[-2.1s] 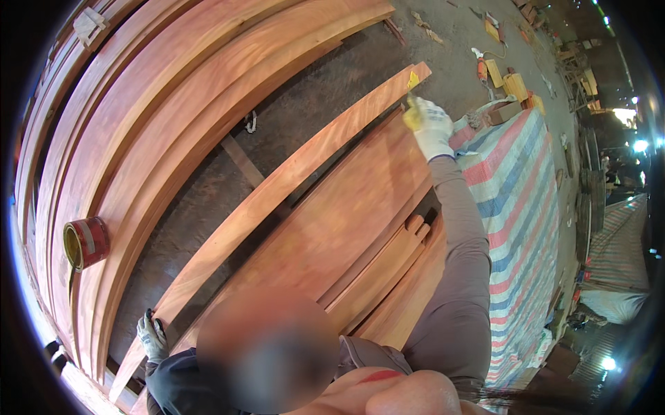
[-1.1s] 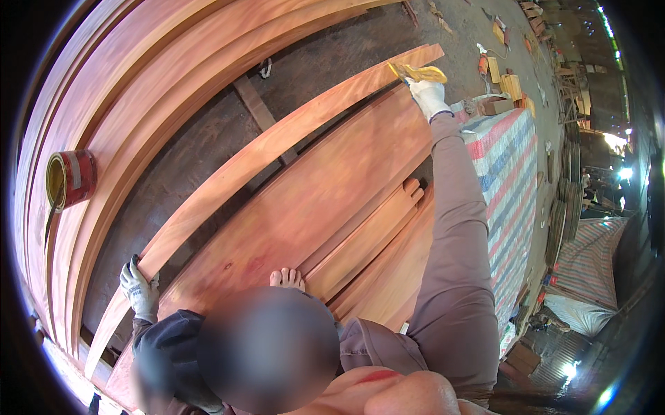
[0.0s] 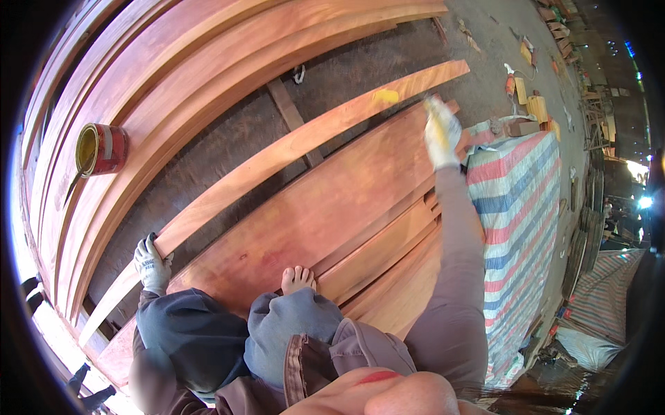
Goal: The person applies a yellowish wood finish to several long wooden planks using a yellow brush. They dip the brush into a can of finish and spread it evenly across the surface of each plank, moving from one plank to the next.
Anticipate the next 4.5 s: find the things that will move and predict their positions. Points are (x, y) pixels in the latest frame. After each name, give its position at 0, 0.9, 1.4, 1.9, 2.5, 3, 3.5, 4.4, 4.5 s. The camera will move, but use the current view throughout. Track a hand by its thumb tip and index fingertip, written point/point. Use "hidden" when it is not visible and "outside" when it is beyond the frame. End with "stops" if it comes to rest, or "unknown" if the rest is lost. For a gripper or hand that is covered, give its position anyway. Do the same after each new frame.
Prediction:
yellow-handled putty knife: (436, 122) (312, 164) (354, 156) (388, 121) (307, 161) (219, 294) (363, 176) (295, 226) (300, 215)
long curved wooden plank: (249, 172) (208, 207) (205, 209) (190, 221) (183, 228) (182, 228) (193, 223) (162, 251) (162, 251)
left hand: (168, 254)/(150, 233) (176, 250)/(158, 229) (175, 249)/(156, 228) (176, 249)/(158, 228) (177, 250)/(160, 229) (177, 248)/(161, 226) (174, 252)/(159, 230) (154, 295)/(130, 274) (146, 295)/(123, 275)
right hand: (429, 109)/(425, 100) (302, 161)/(300, 153) (345, 145)/(343, 134) (376, 122)/(377, 117) (301, 164)/(302, 155) (211, 282)/(203, 271) (337, 166)/(349, 156) (282, 215)/(278, 203) (289, 201)/(285, 189)

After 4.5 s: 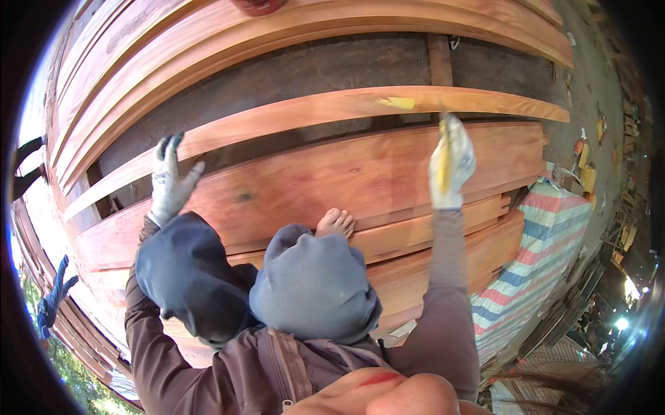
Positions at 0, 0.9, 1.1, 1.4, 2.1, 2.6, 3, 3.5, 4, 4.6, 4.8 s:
yellow-handled putty knife: (445, 154) (218, 214) (239, 203) (344, 151) (333, 139) (211, 193) (406, 117) (216, 186) (215, 189) (194, 177) (178, 204)
long curved wooden plank: (255, 121) (218, 131) (214, 133) (221, 128) (222, 126) (215, 127) (209, 131) (204, 131) (207, 132) (199, 136) (198, 137)
left hand: (203, 164)/(186, 130) (174, 156)/(173, 130) (173, 158)/(171, 130) (170, 157)/(168, 129) (172, 156)/(172, 128) (170, 159)/(166, 128) (139, 169)/(125, 152) stops
right hand: (440, 137)/(443, 125) (219, 197)/(214, 183) (239, 187)/(240, 171) (345, 131)/(342, 123) (337, 131)/(336, 116) (214, 180)/(209, 169) (390, 119)/(399, 125) (217, 164)/(208, 157) (219, 172)/(210, 162) (198, 170)/(193, 153) (181, 186)/(175, 174)

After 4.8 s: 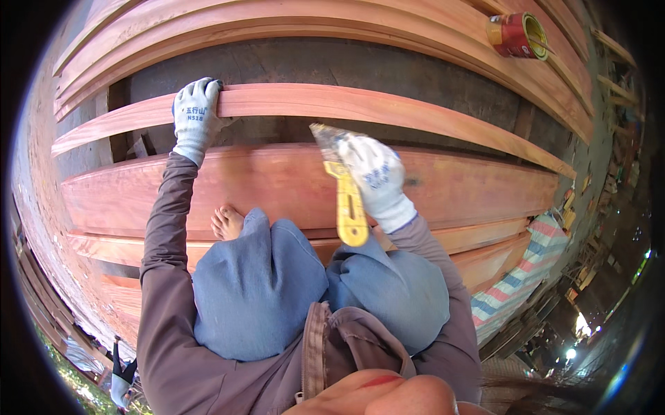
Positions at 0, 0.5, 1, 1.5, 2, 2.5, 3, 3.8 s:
yellow-handled putty knife: (341, 178) (372, 178) (353, 169) (354, 176) (270, 146) (285, 126) (324, 150) (312, 161)
long curved wooden plank: (335, 102) (335, 103) (333, 101) (283, 98) (272, 95) (267, 89) (257, 96) (250, 99)
left hand: (228, 112)/(220, 82) (225, 113)/(218, 84) (231, 112)/(222, 82) (188, 113)/(174, 81) (175, 113)/(168, 87) (177, 106)/(167, 85) (218, 125)/(192, 98) (170, 125)/(157, 115)
right hand: (352, 158)/(352, 140) (379, 155)/(377, 138) (365, 152)/(362, 134) (354, 159)/(348, 140) (284, 131)/(271, 117) (288, 112)/(273, 99) (319, 134)/(305, 125) (314, 143)/(292, 126)

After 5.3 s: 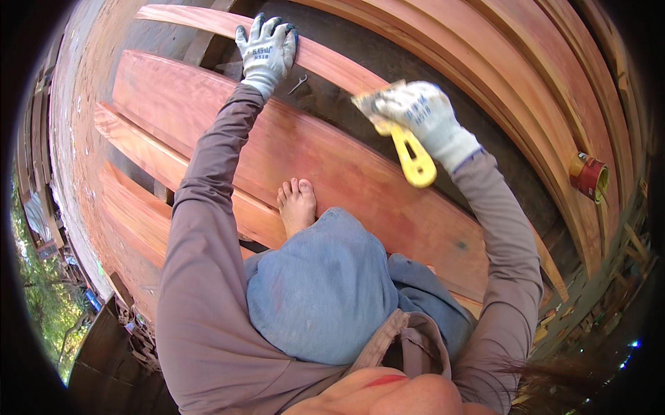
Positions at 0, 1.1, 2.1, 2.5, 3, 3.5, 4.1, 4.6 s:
yellow-handled putty knife: (395, 132) (474, 216) (429, 162) (465, 237) (471, 216) (447, 176) (462, 209) (479, 210)
long curved wooden plank: (369, 87) (426, 143) (421, 134) (424, 136) (444, 153) (461, 153) (477, 172) (476, 178)
left hand: (291, 35)/(286, 25) (269, 32)/(269, 22) (264, 29)/(264, 19) (261, 29)/(261, 20) (245, 29)/(250, 14) (292, 33)/(286, 23) (371, 107)/(399, 86) (364, 111)/(396, 91)
right hand: (391, 120)/(384, 110) (482, 201)/(489, 189) (441, 182)/(437, 176) (468, 226)/(482, 217) (472, 205)/(485, 200) (457, 183)/(464, 172) (467, 203)/(485, 193) (486, 205)/(506, 200)

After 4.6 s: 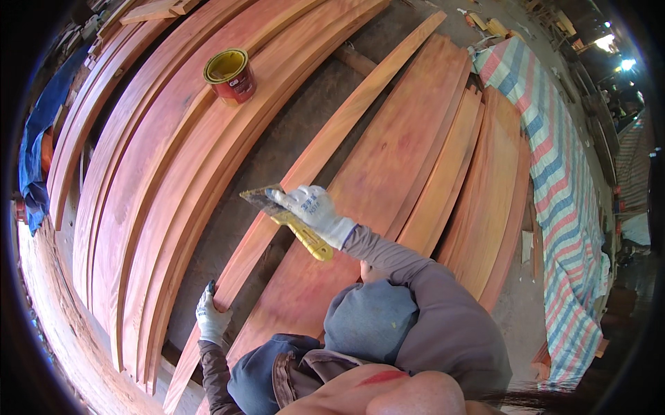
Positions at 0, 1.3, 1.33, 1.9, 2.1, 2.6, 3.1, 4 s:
yellow-handled putty knife: (288, 221) (279, 167) (277, 166) (284, 150) (282, 144) (300, 147) (307, 151) (310, 279)
long curved wooden plank: (289, 190) (253, 245) (252, 246) (235, 270) (235, 272) (241, 298) (260, 307) (288, 246)
left hand: (227, 308)/(211, 283) (221, 277)/(228, 271) (222, 277)/(229, 269) (220, 267)/(223, 274) (216, 267)/(219, 278) (221, 280)/(231, 296) (238, 292)/(246, 304) (291, 257)/(275, 239)
right hand: (286, 209)/(272, 192) (273, 172)/(275, 168) (274, 170)/(277, 166) (282, 158)/(289, 152) (282, 151)/(285, 146) (296, 152)/(292, 148) (305, 160)/(306, 154) (307, 261)/(298, 242)

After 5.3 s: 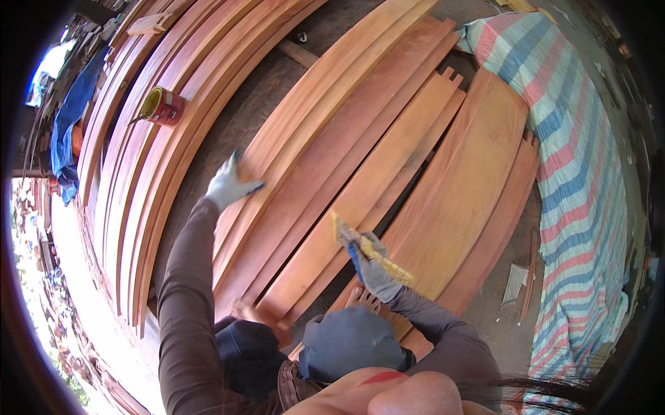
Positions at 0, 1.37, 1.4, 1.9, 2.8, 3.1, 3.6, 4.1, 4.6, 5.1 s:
yellow-handled putty knife: (369, 250) (366, 227) (368, 228) (359, 161) (270, 113) (258, 127) (258, 137) (283, 108) (466, 60) (466, 12)
long curved wooden plank: (272, 140) (207, 187) stops
red can of yellow finish: (162, 107) (167, 109) (170, 109) (232, 137) (239, 151) stops
thin stirring stick: (138, 119) (145, 122) (147, 122) (212, 151) (212, 155) (191, 159) (199, 156) (226, 162) stops
left hand: (261, 184)/(236, 154) (170, 104)/(171, 111) (168, 104)/(170, 108) (228, 143)/(226, 137) (204, 149)/(208, 151) (186, 154)/(193, 158) (194, 154)/(197, 154) (230, 174)/(213, 164) (344, 92)/(324, 67) (377, 72)/(348, 51)
right hand: (350, 243)/(351, 242) (346, 225)/(348, 218) (345, 222)/(348, 215) (337, 175)/(339, 157) (255, 127)/(260, 123) (248, 142)/(250, 135) (243, 150)/(246, 143) (275, 118)/(272, 117) (446, 56)/(451, 51) (455, 11)/(458, 20)

